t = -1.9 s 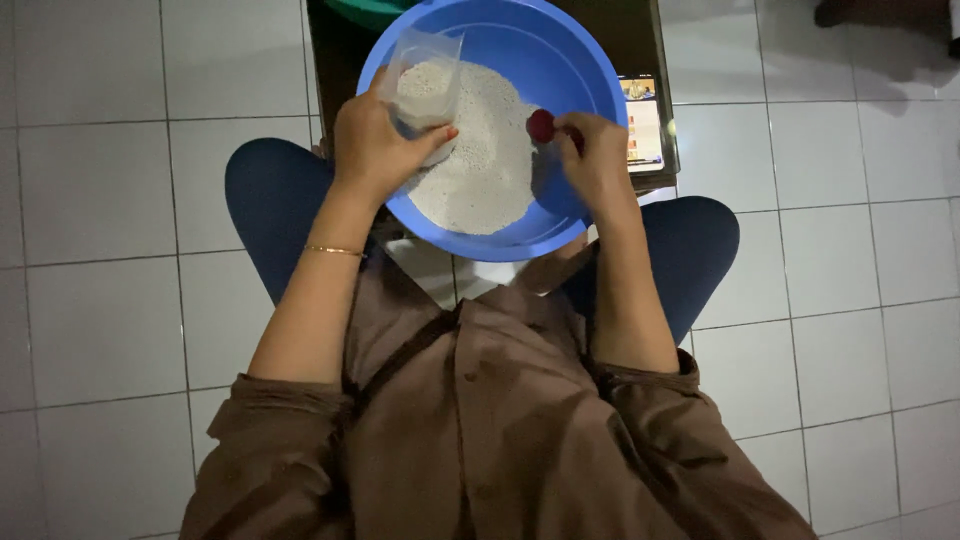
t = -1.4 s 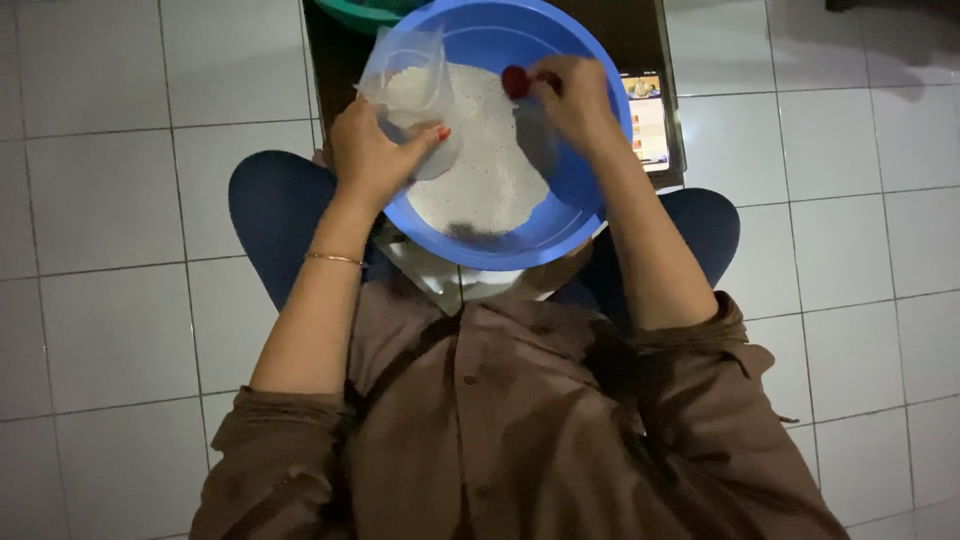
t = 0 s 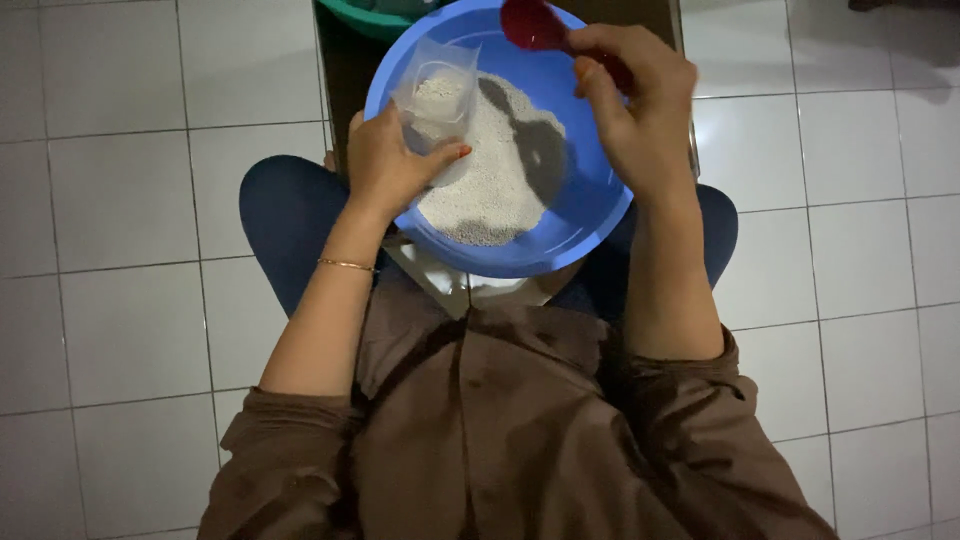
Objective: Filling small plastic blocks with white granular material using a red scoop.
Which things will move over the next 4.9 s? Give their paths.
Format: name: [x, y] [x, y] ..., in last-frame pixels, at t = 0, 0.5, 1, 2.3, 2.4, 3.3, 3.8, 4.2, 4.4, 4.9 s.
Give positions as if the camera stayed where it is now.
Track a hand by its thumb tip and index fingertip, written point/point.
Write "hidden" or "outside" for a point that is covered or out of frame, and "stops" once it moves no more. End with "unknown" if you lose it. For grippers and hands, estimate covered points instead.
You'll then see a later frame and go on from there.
red plastic scoop: [558, 35] [522, 102] [569, 61] [528, 124] [525, 128] [519, 47] [543, 75] [516, 108] [528, 96] [555, 44]
right hand: [588, 63]/[572, 44] [532, 107]/[521, 98] [616, 60]/[601, 47] [538, 128]/[527, 123] [536, 127]/[525, 128] [551, 58]/[545, 49] [566, 82]/[555, 74] [532, 108]/[521, 103] [558, 93]/[547, 84] [609, 42]/[605, 52]

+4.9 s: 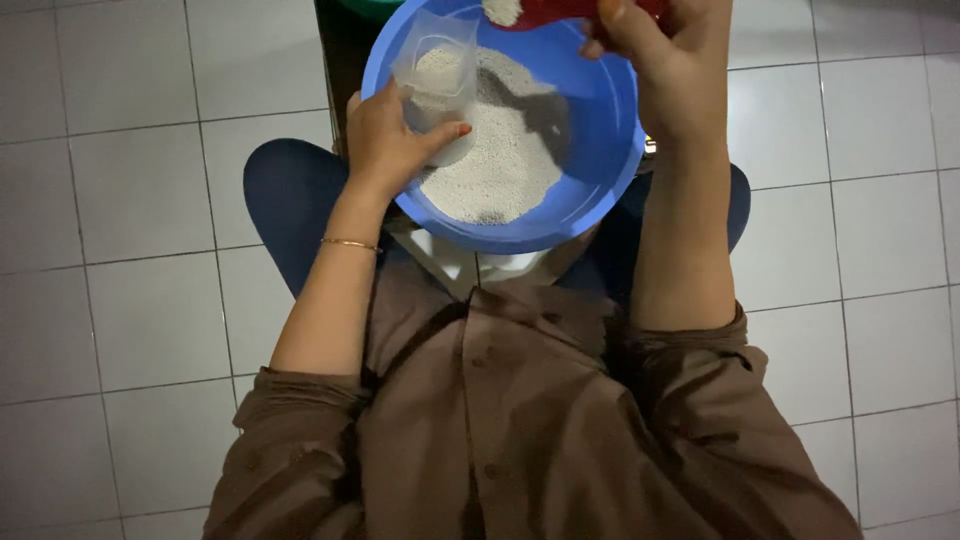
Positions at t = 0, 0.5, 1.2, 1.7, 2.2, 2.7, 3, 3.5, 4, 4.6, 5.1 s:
red plastic scoop: [547, 9] [527, 69] [512, 115] [521, 127] [556, 70] [487, 4] [553, 34] [540, 94] [523, 120] [528, 105] [533, 98]
clear plastic block container with white granules: [439, 75] [433, 83] [432, 93] [433, 90] [434, 88] [441, 86] [432, 87] [429, 99] [420, 126] [418, 136] [425, 144]
left hand: [470, 128]/[423, 86] [467, 127]/[424, 87] [461, 139]/[413, 99] [457, 138]/[413, 89] [468, 132]/[421, 119] [473, 132]/[426, 84] [468, 134]/[428, 100] [459, 150]/[412, 80] [461, 160]/[423, 100] [463, 163]/[422, 103] [470, 160]/[431, 118]

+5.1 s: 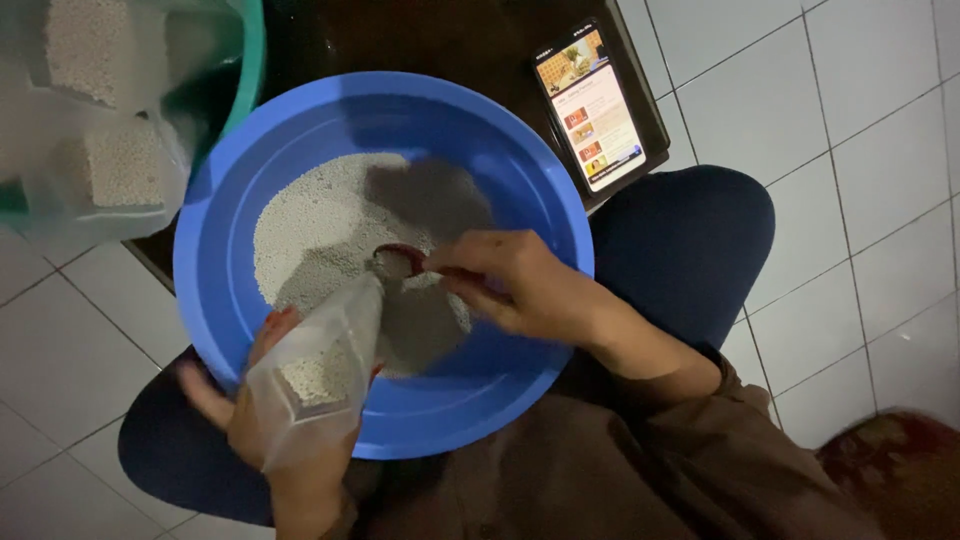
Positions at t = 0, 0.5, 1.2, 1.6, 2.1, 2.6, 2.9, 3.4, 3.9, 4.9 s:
red plastic scoop: [418, 262] [422, 257] [368, 426] [414, 218] [421, 260] [443, 307] [417, 391] [447, 247] [439, 250] [392, 420]
clear plastic block container with white granules: [315, 375] [337, 336] [334, 319] [325, 319] [325, 309] [327, 311] [326, 308] [327, 305] [332, 306] [333, 320]
left hand: [379, 355]/[304, 324] [386, 351]/[301, 302] [394, 351]/[282, 292] [390, 352]/[302, 303] [393, 344]/[301, 296] [388, 345]/[282, 291] stops
right hand: [447, 284]/[424, 269] [473, 261]/[452, 245] [471, 452]/[448, 431] [445, 234]/[423, 220] [440, 262]/[420, 265] [517, 308]/[489, 287] [498, 401]/[475, 378] [494, 256]/[465, 242] [463, 252]/[443, 243] [467, 416]/[445, 420]

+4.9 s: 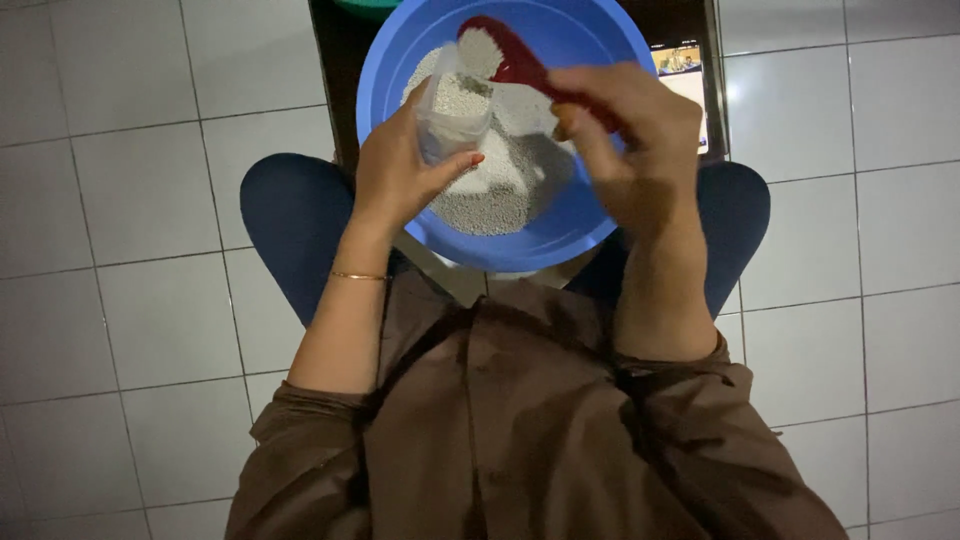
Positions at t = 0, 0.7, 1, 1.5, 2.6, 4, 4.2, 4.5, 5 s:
red plastic scoop: [525, 67] [576, 132] [542, 153] [577, 119] [589, 85] [525, 84] [536, 46] [517, 95] [521, 121]
left hand: [483, 155]/[442, 71] [482, 152]/[435, 74] [484, 152]/[438, 74] [481, 153]/[433, 71] [483, 155]/[434, 74] [488, 158]/[440, 103] [489, 157]/[439, 93] [491, 157]/[436, 82] [481, 156]/[431, 138]
right hand: [567, 102]/[560, 77] [597, 129]/[582, 124] [555, 147]/[542, 146] [627, 113]/[610, 106] [606, 97]/[599, 79] [545, 92]/[552, 89] [563, 78]/[559, 81] [533, 100]/[542, 106] [533, 124]/[526, 128]

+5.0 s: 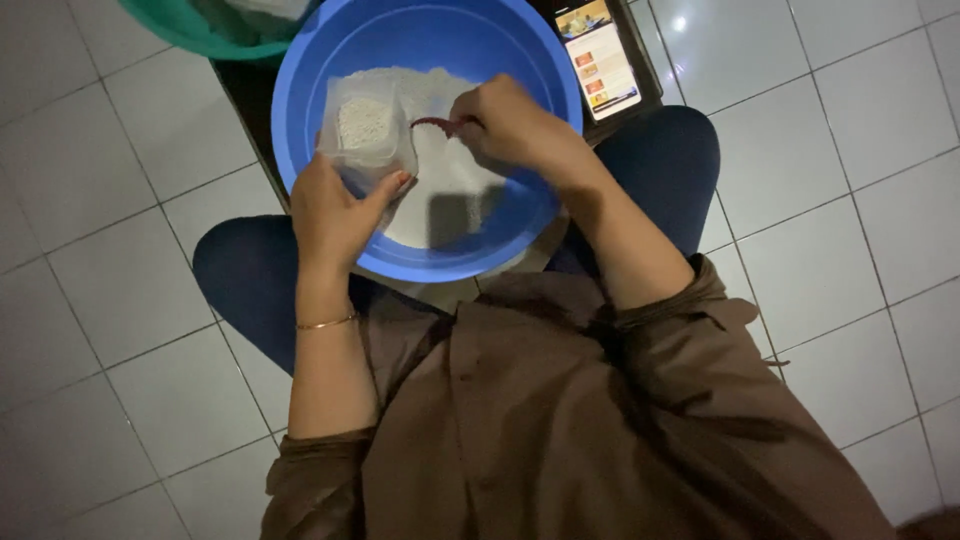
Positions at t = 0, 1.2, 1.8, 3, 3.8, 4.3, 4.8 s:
red plastic scoop: [444, 126] [450, 62] [403, 62] [466, 116] [396, 78] [489, 106] [466, 142]
left hand: [408, 174]/[357, 169] [409, 176]/[340, 112] [411, 177]/[343, 110] [410, 173]/[341, 110] [410, 177]/[343, 109] [410, 172]/[341, 111] [415, 160]/[335, 104]
right hand: [455, 126]/[452, 131] [506, 57]/[493, 44] [473, 95]/[443, 91] [495, 97]/[486, 92] [467, 106]/[433, 100] [516, 116]/[493, 106] [491, 146]/[471, 139]

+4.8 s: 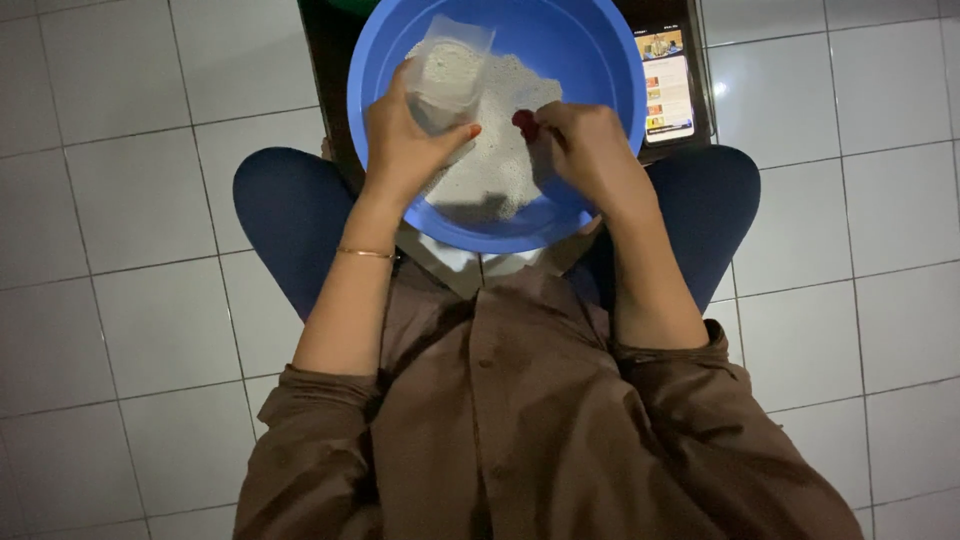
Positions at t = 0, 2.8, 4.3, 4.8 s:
right hand: [552, 134]/[534, 124] [569, 126]/[557, 121] stops

